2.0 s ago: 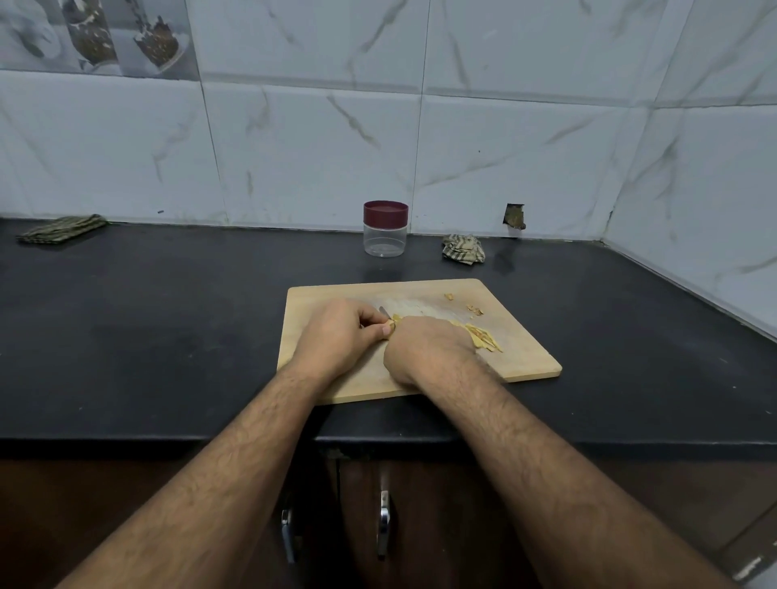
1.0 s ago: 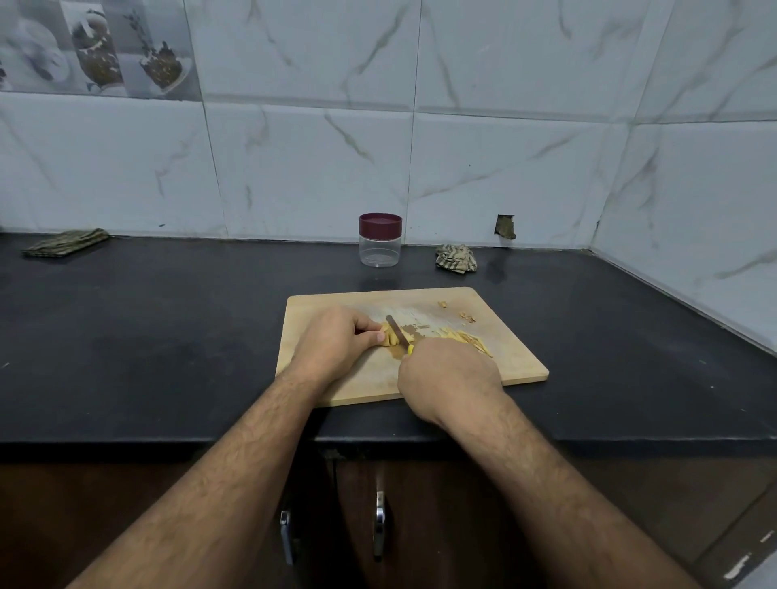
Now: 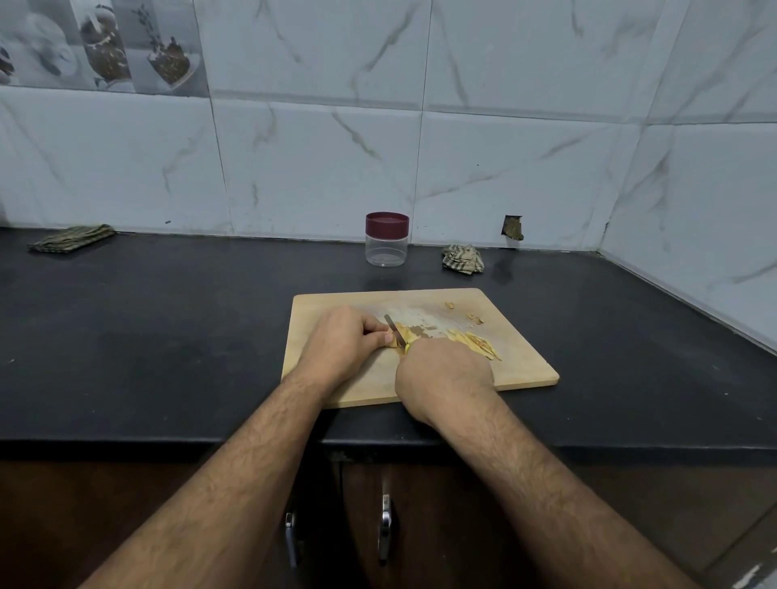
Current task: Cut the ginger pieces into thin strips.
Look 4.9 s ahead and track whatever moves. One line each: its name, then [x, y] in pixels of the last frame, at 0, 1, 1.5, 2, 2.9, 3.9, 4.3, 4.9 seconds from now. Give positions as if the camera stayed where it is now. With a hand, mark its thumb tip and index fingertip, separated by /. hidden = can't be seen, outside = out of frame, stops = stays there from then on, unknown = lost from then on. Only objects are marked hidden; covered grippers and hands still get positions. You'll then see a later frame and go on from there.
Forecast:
yellow-handled knife: [402, 341] [403, 342] [396, 339] [394, 338] [419, 359] [400, 347] [395, 343] [400, 354]
right hand: [421, 366]/[418, 358] [417, 359]/[418, 356] [415, 357]/[409, 351] [413, 371]/[405, 350] [429, 370]/[429, 376] [418, 369]/[415, 363] [414, 363]/[408, 354] [419, 380]/[415, 368]

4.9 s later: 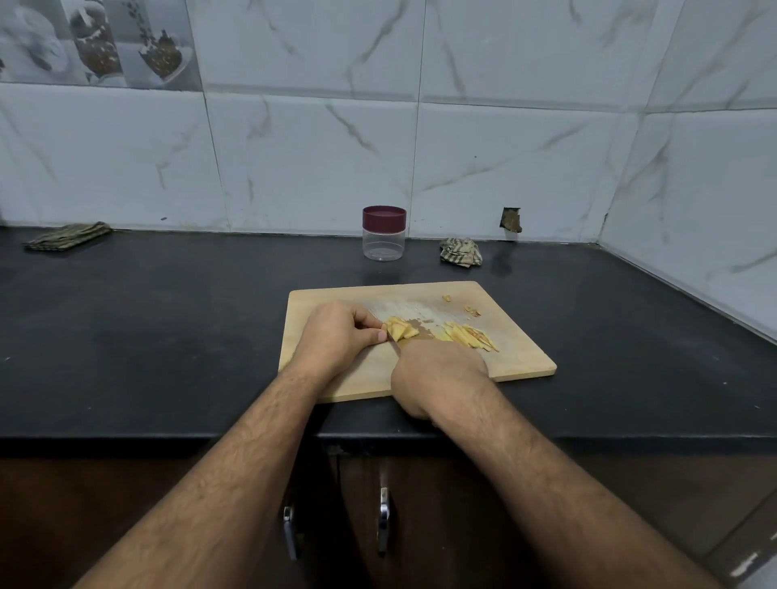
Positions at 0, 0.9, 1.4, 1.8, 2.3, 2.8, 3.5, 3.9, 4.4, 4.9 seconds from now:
yellow-handled knife: [397, 347] [416, 345] [401, 343] [397, 341] [395, 341] [386, 331] [411, 362] [411, 353] [418, 348] [407, 345]
right hand: [416, 373]/[412, 361] [419, 353]/[425, 378] [411, 355]/[414, 354] [414, 365]/[410, 353] [411, 363]/[410, 355] [405, 356]/[403, 347] [432, 383]/[431, 377] [421, 364]/[423, 368] [420, 354]/[426, 371] [413, 354]/[418, 357]

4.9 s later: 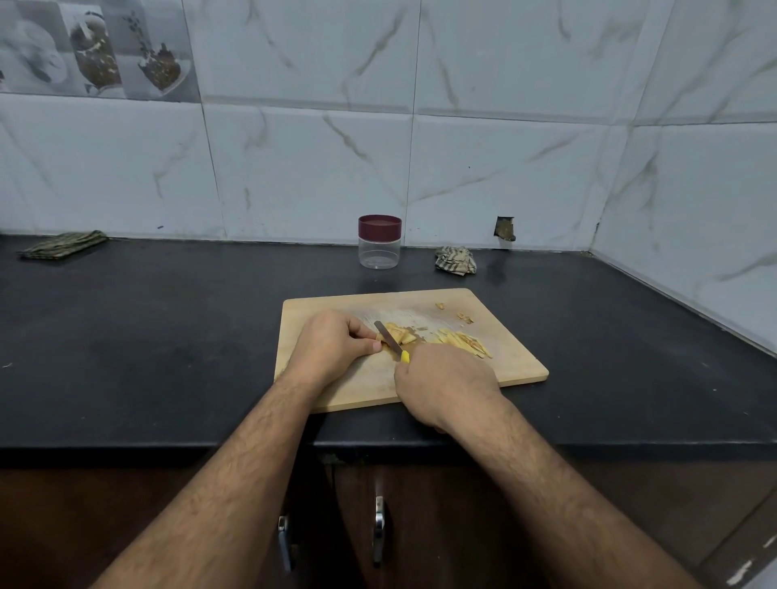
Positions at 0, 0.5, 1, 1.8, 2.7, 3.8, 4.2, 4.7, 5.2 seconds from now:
yellow-handled knife: [402, 353] [398, 358] [401, 357] [405, 355] [401, 356] [404, 364] [416, 372] [438, 342] [421, 325]
right hand: [408, 362]/[413, 365] [406, 371]/[409, 370] [408, 368]/[412, 369] [407, 360]/[415, 381] [404, 364]/[416, 381] [406, 372]/[417, 391] [420, 378]/[429, 399] [437, 345]/[440, 373] [425, 359]/[421, 369]

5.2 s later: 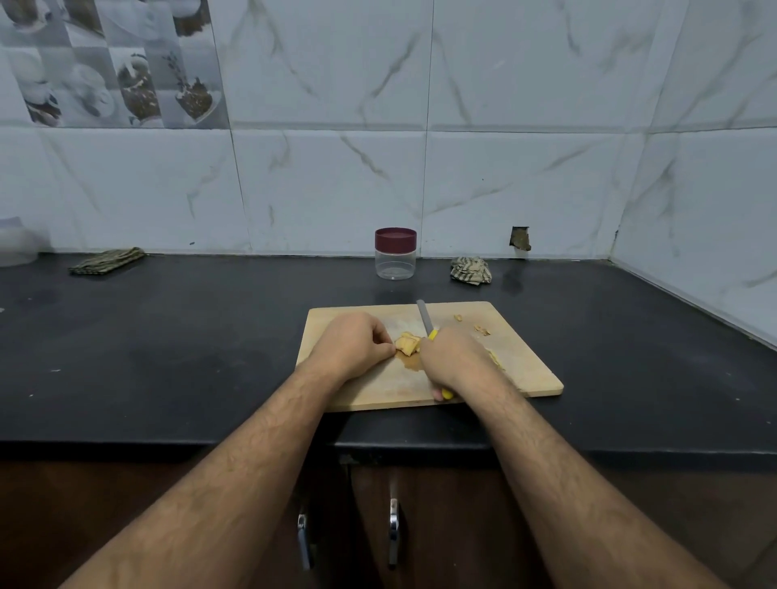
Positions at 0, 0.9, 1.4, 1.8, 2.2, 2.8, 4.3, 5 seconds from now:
yellow-handled knife: [432, 333] [458, 333] [464, 332] [461, 333] [459, 333] [454, 334] [455, 376] [438, 380]
chunk of ginger: [407, 345] [415, 345] [416, 345] [410, 344] [409, 317] [398, 322] stops
left hand: [393, 345]/[391, 350] [416, 342]/[404, 312] [404, 345]/[428, 338] [399, 348]/[418, 341] [411, 323]/[403, 323] [397, 315]/[394, 318] [405, 349]/[410, 353] [413, 359]/[411, 361]
right hand: [437, 366]/[433, 375] [450, 331]/[443, 341] [455, 330]/[449, 341] [450, 329]/[442, 342] [449, 330]/[440, 344] [446, 329]/[440, 349] [464, 385]/[435, 349] [446, 388]/[423, 349]

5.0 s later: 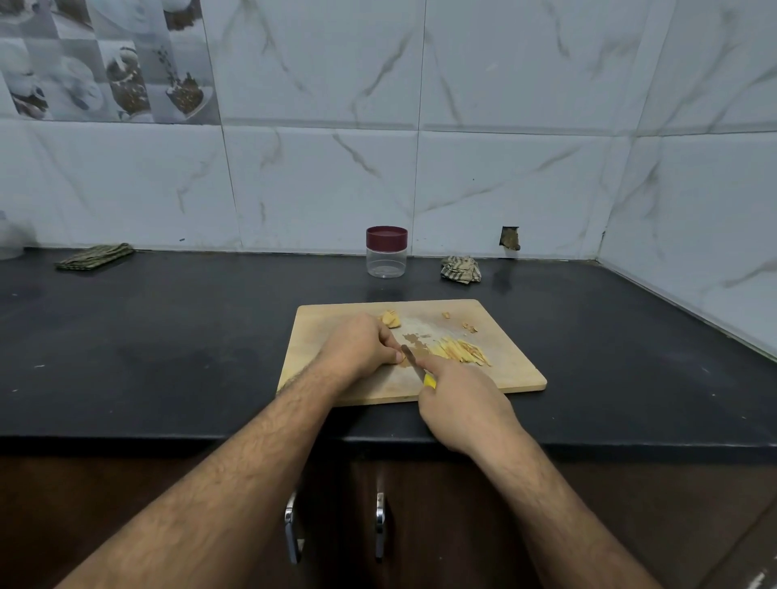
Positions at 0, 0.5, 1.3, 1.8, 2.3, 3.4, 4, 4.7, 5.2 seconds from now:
left hand: [402, 356]/[400, 357] [402, 356]/[400, 355] [396, 354]/[399, 354] [398, 353]/[399, 350] [400, 358]/[397, 357] [399, 357]/[396, 354] [400, 357]/[392, 354] [395, 358]/[391, 357] [365, 336]/[370, 336]

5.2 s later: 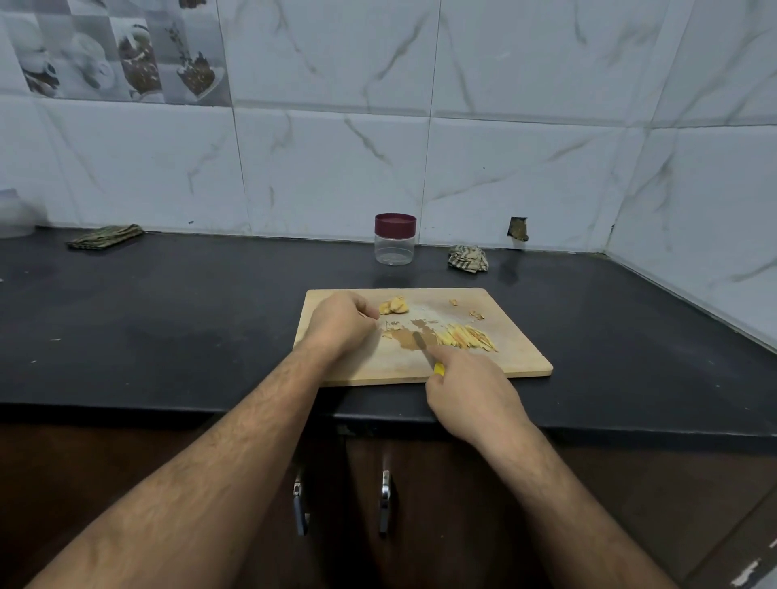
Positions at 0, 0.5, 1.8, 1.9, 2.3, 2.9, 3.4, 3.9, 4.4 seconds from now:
yellow-handled knife: [435, 363] [434, 366] [408, 354] [409, 359] [418, 366] [413, 369] stops
thin ginger slice: [381, 311] [396, 334] [398, 342] stops
left hand: [374, 319]/[379, 319] [387, 331]/[383, 337] [402, 338]/[389, 338] stops
right hand: [440, 368]/[425, 335] [438, 370]/[422, 334] [416, 380]/[404, 373] [418, 386]/[404, 372] [426, 384]/[410, 351] [418, 374]/[403, 343] [422, 385]/[405, 348] [416, 374]/[401, 337] [418, 381]/[403, 342]

